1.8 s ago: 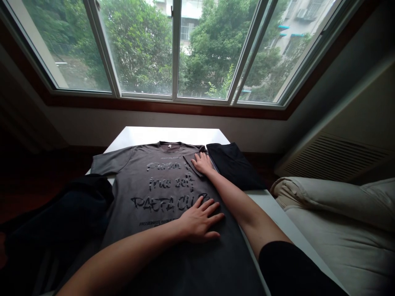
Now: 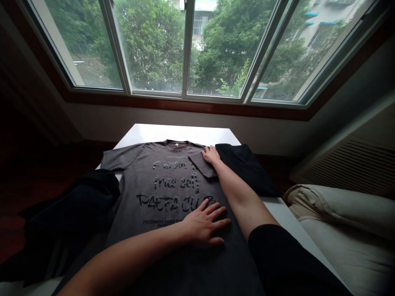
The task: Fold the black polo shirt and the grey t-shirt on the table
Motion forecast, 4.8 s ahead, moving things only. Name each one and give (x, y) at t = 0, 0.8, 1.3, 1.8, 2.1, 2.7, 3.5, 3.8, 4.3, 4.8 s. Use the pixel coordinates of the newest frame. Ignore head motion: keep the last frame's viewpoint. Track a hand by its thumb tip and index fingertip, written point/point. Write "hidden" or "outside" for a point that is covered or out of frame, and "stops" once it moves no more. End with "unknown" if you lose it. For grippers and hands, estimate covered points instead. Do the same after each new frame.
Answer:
left hand: (228, 245)/(232, 222) (141, 150)/(140, 147) (113, 159)/(103, 156) (113, 147)/(112, 142) (152, 157)/(155, 152) (152, 156)/(144, 151) (166, 154)/(160, 148) (170, 171)/(167, 162) (185, 238)/(189, 212) outside
right hand: (202, 151)/(206, 147) (199, 156)/(198, 154) (195, 161)/(195, 156) (196, 162)/(195, 157) (196, 162)/(195, 157) (196, 162)/(195, 158) (195, 162)/(195, 157) (196, 169)/(197, 165) (203, 198)/(200, 187) (215, 211)/(210, 203)

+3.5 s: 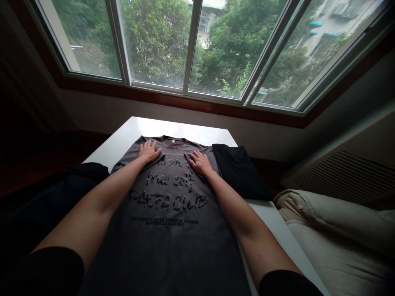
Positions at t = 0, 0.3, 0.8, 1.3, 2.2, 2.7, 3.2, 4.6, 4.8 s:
grey printed t-shirt: (167, 200) (168, 203) (167, 205) (167, 205) (168, 210) (170, 200) (168, 203) (149, 208) (148, 209)
left hand: (162, 150)/(156, 144) (164, 168)/(162, 159) (175, 238)/(180, 212) outside outside unknown
right hand: (190, 161)/(191, 155) (191, 168)/(193, 164) (196, 198)/(194, 186) (207, 212)/(203, 203) (211, 160)/(212, 156) (207, 156)/(208, 151) (205, 149)/(204, 149) (171, 156)/(172, 151) (175, 155)/(177, 153)

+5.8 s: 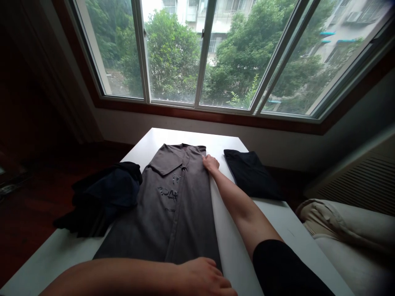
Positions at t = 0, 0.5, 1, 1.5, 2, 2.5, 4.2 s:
grey printed t-shirt: (177, 200) (184, 201) (190, 204) (192, 207) (187, 205) (182, 202) (196, 202)
left hand: outside outside outside/(257, 295) (186, 232)/(195, 221) (145, 219)/(152, 204) (145, 238)/(157, 220) (191, 270)/(203, 258)
right hand: (204, 157)/(207, 159) (210, 158)/(213, 158) (205, 161)/(207, 156) (199, 165)/(200, 161) (165, 161)/(168, 160) (164, 156)/(167, 154) (197, 151)/(198, 148)

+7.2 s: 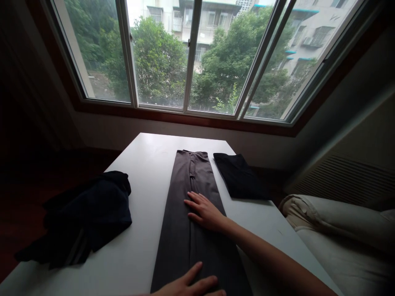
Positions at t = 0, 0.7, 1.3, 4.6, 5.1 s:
grey printed t-shirt: (193, 210) (193, 210) (193, 210) (197, 220) (198, 221)
right hand: (189, 211)/(185, 197) (246, 282)/(232, 263) outside/(239, 267) unknown

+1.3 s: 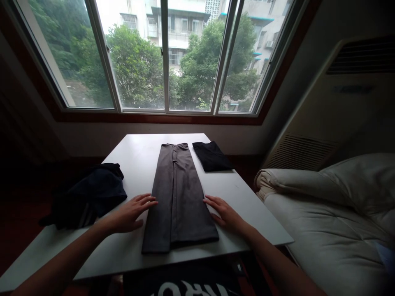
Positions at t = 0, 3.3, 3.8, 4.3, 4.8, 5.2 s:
left hand: (141, 220)/(160, 205) (162, 174)/(158, 168) (156, 167)/(156, 162) (162, 172)/(157, 164) (162, 183)/(159, 174) (151, 214)/(162, 208)

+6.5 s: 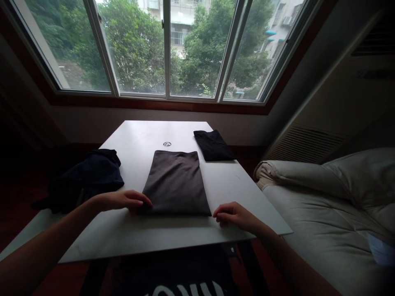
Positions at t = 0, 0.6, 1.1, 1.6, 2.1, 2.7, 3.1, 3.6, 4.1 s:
left hand: (142, 204)/(149, 206) (166, 168)/(165, 160) (172, 165)/(173, 158) (164, 158)/(161, 153) (160, 163)/(161, 158) (172, 190)/(176, 176) (167, 185)/(168, 172) (181, 221)/(194, 202) (179, 212)/(190, 198)
right hand: (217, 213)/(214, 216) (170, 204)/(172, 183) (178, 169)/(176, 162) (186, 163)/(191, 156) (182, 162)/(184, 156) (180, 184)/(182, 171) (172, 203)/(173, 182) (185, 174)/(187, 165) (189, 172)/(189, 165)

